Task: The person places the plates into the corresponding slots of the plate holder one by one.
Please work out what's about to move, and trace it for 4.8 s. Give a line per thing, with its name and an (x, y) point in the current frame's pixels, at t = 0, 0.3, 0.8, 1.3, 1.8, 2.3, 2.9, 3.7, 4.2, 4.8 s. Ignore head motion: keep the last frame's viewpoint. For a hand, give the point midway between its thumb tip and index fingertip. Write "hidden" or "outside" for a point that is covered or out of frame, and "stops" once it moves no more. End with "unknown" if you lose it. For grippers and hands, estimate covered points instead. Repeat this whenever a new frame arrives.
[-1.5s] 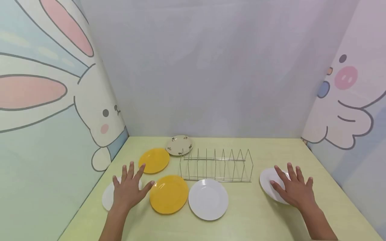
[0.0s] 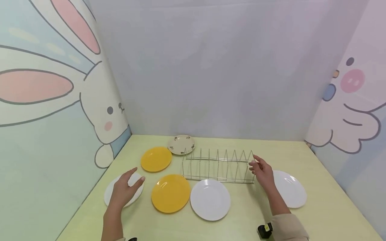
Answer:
white plate: (124, 191) (124, 191) (124, 191) (124, 191) (124, 191) (124, 191) (123, 196) (130, 186) (134, 178) (141, 171)
left hand: (137, 175) (132, 175) (123, 181) (105, 192) (105, 194) (104, 198) (100, 201) (107, 192) (111, 184) (121, 177)

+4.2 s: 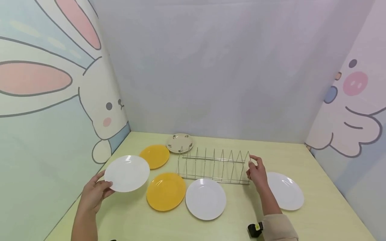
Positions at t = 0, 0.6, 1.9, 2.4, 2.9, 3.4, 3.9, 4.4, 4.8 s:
white plate: (127, 173) (133, 167) (158, 155) (163, 149) (171, 145) (179, 150) (182, 155) (182, 156) (184, 158)
left hand: (105, 180) (115, 172) (141, 160) (148, 154) (162, 150) (171, 153) (176, 157) (178, 159) (178, 161)

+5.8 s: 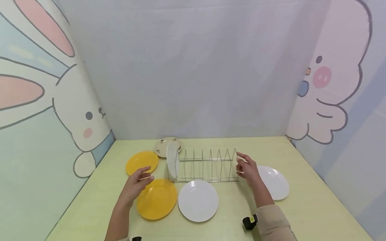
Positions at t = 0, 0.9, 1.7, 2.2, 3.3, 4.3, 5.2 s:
yellow plate: (157, 199) (157, 199) (155, 197) (154, 193) (161, 164) (166, 151) (176, 160)
left hand: (151, 174) (142, 193) (138, 190) (135, 189) (142, 169) (157, 160) (169, 166)

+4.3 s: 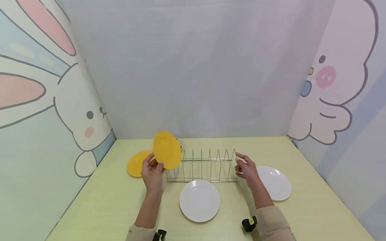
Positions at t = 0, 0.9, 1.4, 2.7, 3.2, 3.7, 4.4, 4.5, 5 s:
yellow plate: (167, 150) (177, 159) (180, 161) (179, 156) stops
white plate: (200, 201) (200, 201) (200, 201) (200, 201) (199, 199) (201, 200) (199, 183) (199, 181) (190, 177)
left hand: (158, 159) (170, 165) (173, 167) (181, 189) (184, 195) (187, 192) (183, 177) (182, 177) (173, 176)

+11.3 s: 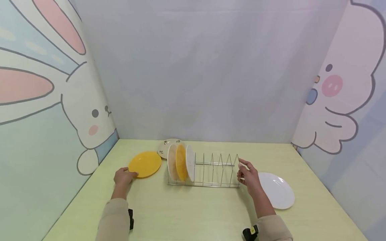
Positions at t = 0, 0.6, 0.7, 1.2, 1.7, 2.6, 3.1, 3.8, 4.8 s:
yellow plate: (145, 165) (144, 164) (144, 163) (142, 157) (148, 147) (170, 142) (180, 146) (190, 154) (195, 162)
left hand: (128, 173) (129, 172) (128, 170) (126, 164) (133, 154) (158, 149) (171, 151) (182, 157) (191, 165)

